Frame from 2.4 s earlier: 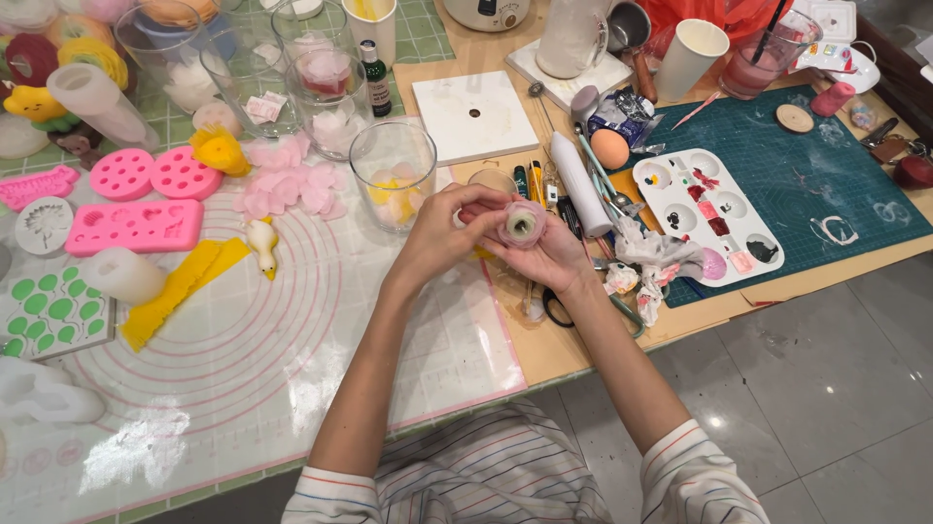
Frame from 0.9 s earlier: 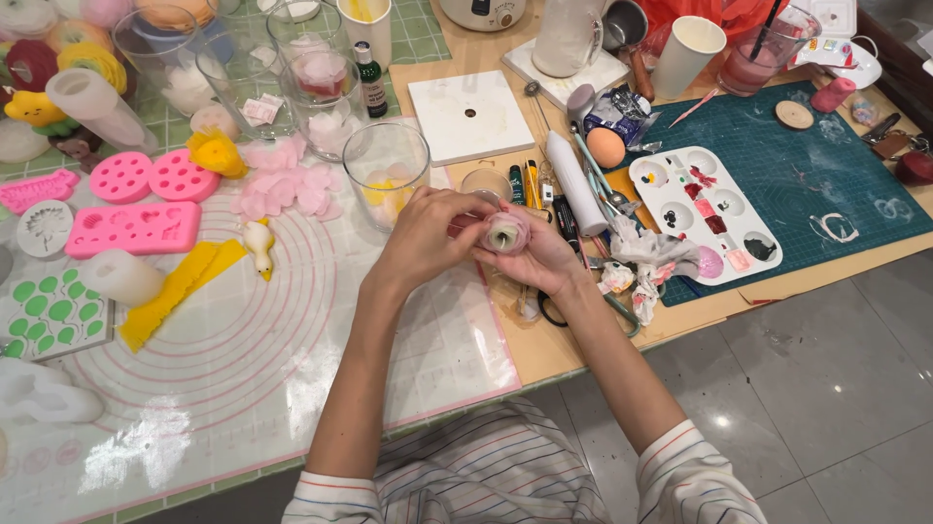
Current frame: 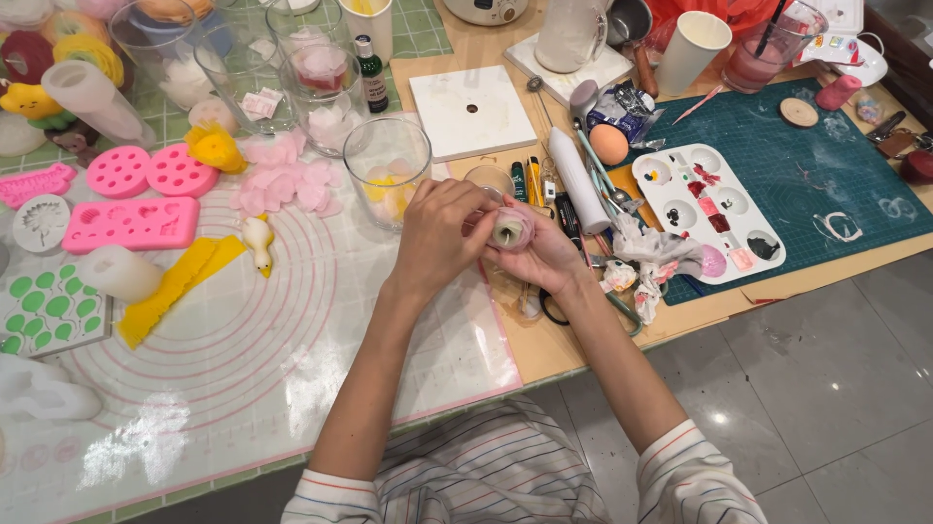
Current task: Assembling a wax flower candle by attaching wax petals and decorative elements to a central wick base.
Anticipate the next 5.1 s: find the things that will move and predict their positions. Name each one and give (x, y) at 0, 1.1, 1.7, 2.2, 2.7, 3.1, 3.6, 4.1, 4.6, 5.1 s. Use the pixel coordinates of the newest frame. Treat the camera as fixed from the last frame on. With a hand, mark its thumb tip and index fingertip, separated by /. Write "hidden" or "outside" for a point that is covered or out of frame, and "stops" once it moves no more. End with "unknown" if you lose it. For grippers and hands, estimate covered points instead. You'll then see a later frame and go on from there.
pink wax flower candle: (510, 230) (512, 227) (523, 231) (534, 222) (554, 208) (552, 208) (550, 208) (543, 210) (551, 209) (551, 208)
thin pale pink wax petal: hidden hidden hidden (408, 163) (439, 165) (465, 166) (496, 168) (516, 161) (505, 184) (496, 204)
left hand: (493, 215)/(490, 211) (400, 171)/(404, 171) (409, 206)/(403, 180) (405, 162)/(398, 161) (490, 175)/(496, 164) (490, 189)/(496, 188) (485, 162)/(492, 162) (511, 150)/(515, 143) (486, 200)/(487, 186) (486, 191)/(489, 192)
right hand: (512, 194)/(492, 200) (521, 195)/(489, 200) (535, 194)/(519, 197) (548, 187)/(528, 188) (576, 177)/(555, 171) (571, 178)/(553, 171) (577, 176)/(548, 173) (569, 177)/(534, 175) (579, 177)/(546, 173) (580, 177)/(546, 172)

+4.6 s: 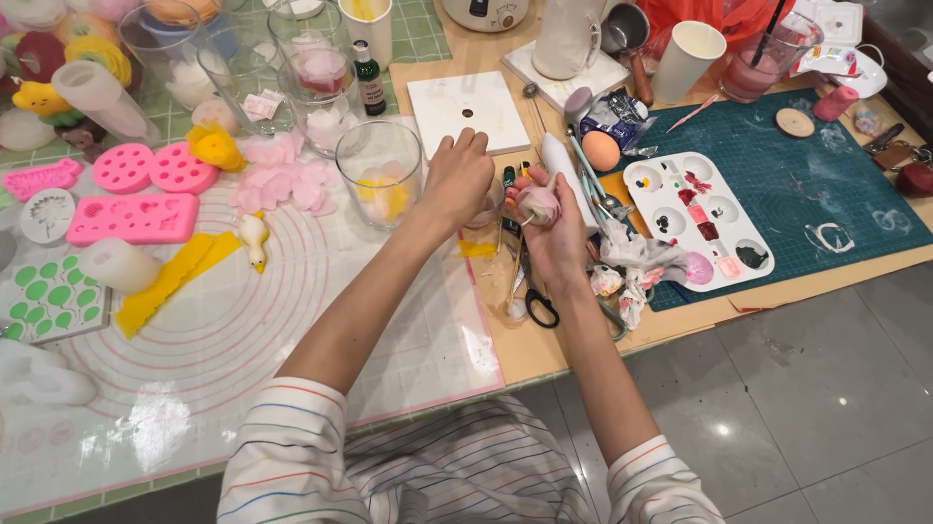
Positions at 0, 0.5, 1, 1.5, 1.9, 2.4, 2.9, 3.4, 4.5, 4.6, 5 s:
thin pale pink wax petal: (491, 181) (483, 201) hidden hidden hidden hidden hidden hidden hidden hidden hidden
left hand: (475, 198)/(476, 184) (473, 188)/(477, 189) (526, 182)/(522, 177) (522, 202)/(526, 196) (516, 190)/(526, 184) (513, 200)/(528, 191) (506, 211)/(530, 190) (509, 217)/(529, 192) (500, 188)/(517, 164) (499, 188)/(516, 166) (512, 202)/(519, 179)
right hand: (565, 176)/(533, 171) (566, 176)/(534, 170) (543, 181)/(517, 177) (542, 179)/(515, 184) (540, 184)/(513, 179) (539, 187)/(516, 184) (548, 181)/(521, 178) (541, 186)/(521, 190) (536, 184)/(511, 175) (535, 185)/(510, 177) (542, 185)/(523, 177)

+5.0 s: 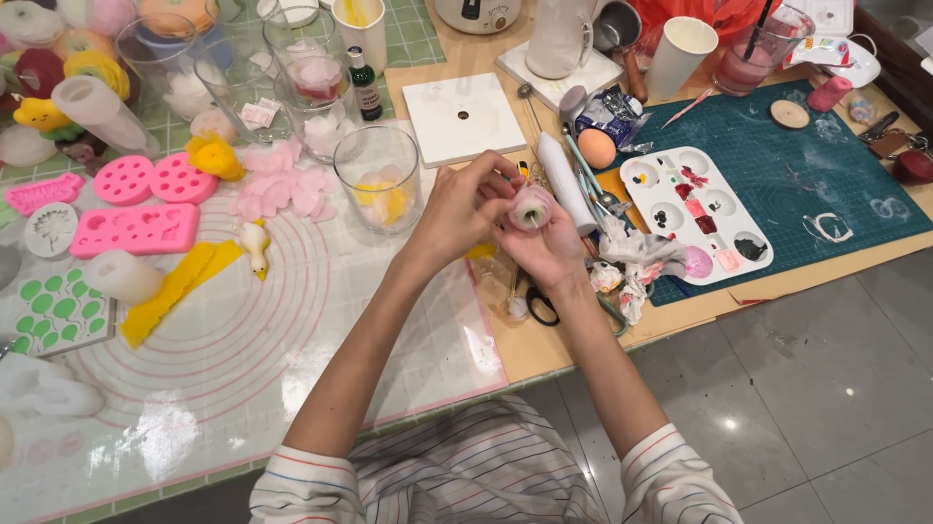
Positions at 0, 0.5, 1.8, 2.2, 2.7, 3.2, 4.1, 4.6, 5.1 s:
pink wax flower candle: (529, 210) (521, 214) (516, 211) (513, 216) (516, 218) (528, 211) (533, 211) (586, 230) (589, 229)
electric heater control knob: (471, 10) (471, 10) (471, 10) (471, 10) (471, 10) (471, 10) (471, 10) (471, 10) (430, 68)
left hand: (506, 206)/(512, 182) (516, 199)/(510, 177) (503, 190)/(504, 176) (516, 192)/(516, 180) (518, 193)/(522, 187) (504, 199)/(504, 187) (513, 203)/(516, 182) (459, 161)/(455, 149) (441, 101)/(440, 115)
right hand: (536, 188)/(517, 181) (529, 186)/(502, 181) (529, 191)/(508, 183) (524, 190)/(495, 180) (524, 192)/(497, 183) (534, 190)/(523, 186) (538, 193)/(518, 176) (593, 207)/(582, 194) (598, 201)/(586, 196)

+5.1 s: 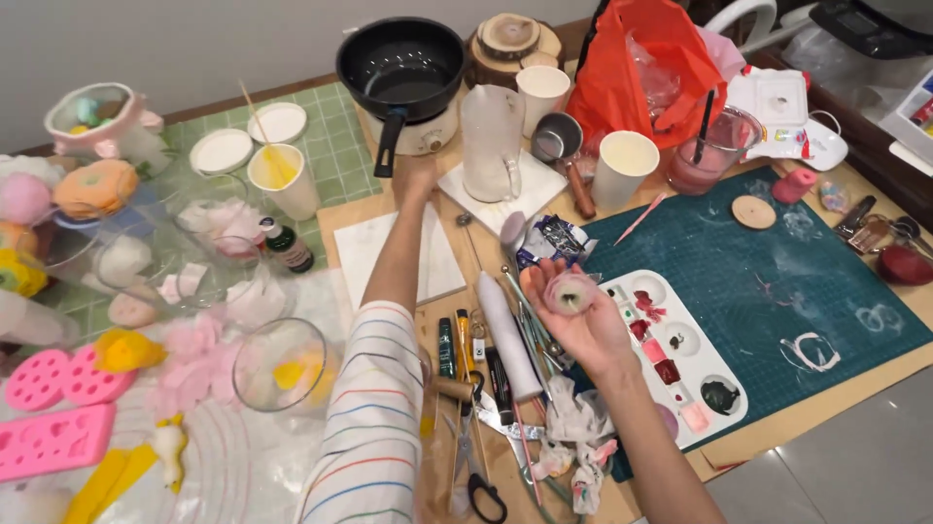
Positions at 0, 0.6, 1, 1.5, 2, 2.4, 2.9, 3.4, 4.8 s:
pink wax flower candle: (569, 295) (569, 292) (566, 292) (572, 268) (652, 268) (509, 364) (481, 374) (476, 384) (474, 393)
electric heater control knob: (415, 147) (411, 118) (407, 122) (479, 164) stops
left hand: (435, 161)/(434, 173) (420, 116)/(418, 139) (411, 122)/(414, 135) (417, 156)/(422, 163) (367, 306)/(377, 286) (320, 274)/(322, 266) (402, 272)/(401, 270) (392, 277)/(394, 273) (372, 326)/(387, 306)
right hand: (578, 268)/(565, 264) (580, 266)/(563, 260) (574, 267)/(558, 261) (581, 246)/(567, 237) (663, 248)/(654, 240) (506, 343)/(492, 339) (489, 341)/(472, 352) (483, 353)/(469, 360) (480, 363)/(462, 369)

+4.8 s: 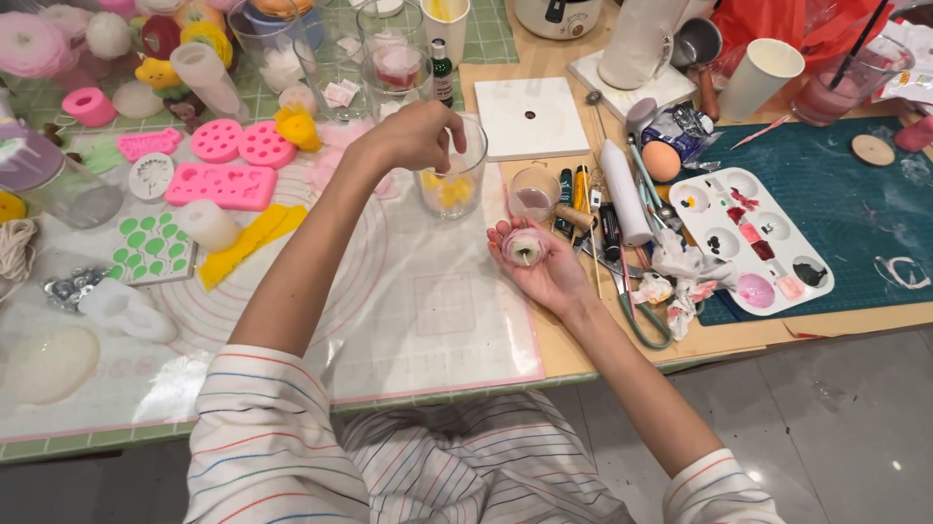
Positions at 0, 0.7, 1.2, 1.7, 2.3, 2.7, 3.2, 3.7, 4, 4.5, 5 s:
thin pale pink wax petal: hidden hidden hidden hidden (351, 106) (425, 72) (542, 162) (533, 176) (533, 179) (533, 184) (529, 188)
left hand: (438, 168)/(453, 152) (314, 147)/(311, 140) (324, 157)/(316, 143) (356, 131)/(361, 124) (344, 95)/(345, 90) (424, 77)/(437, 45) (534, 162)/(546, 151) (524, 166)/(529, 164) (530, 185)/(527, 175) (525, 180)/(527, 167) (522, 168)/(528, 169)

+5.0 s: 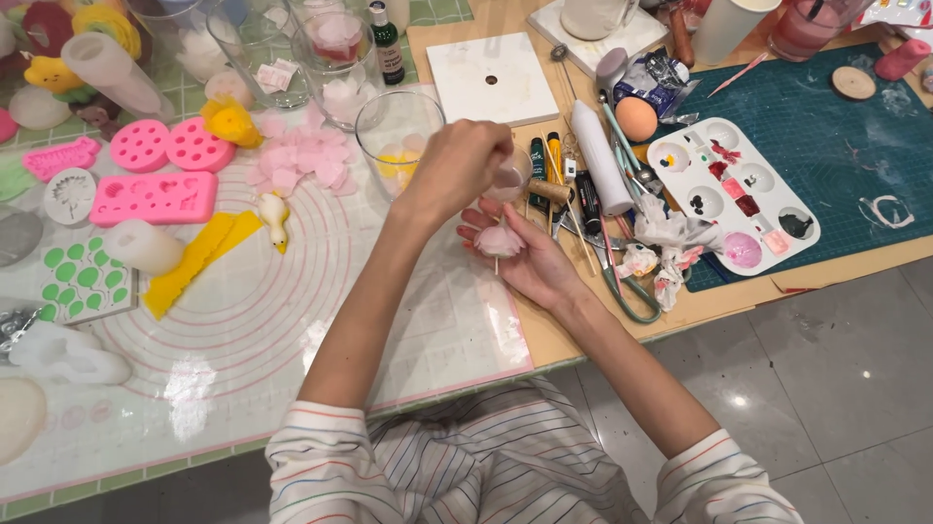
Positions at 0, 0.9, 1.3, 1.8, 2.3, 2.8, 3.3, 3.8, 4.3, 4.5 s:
left hand: (495, 152)/(501, 153) (490, 229)/(494, 214) (490, 235)/(496, 224) (471, 222)/(496, 209) (480, 231)/(496, 223) (471, 223)/(497, 213) (476, 228)/(495, 224) (474, 228)/(497, 220) (473, 227)/(494, 220) (468, 221)/(498, 206)

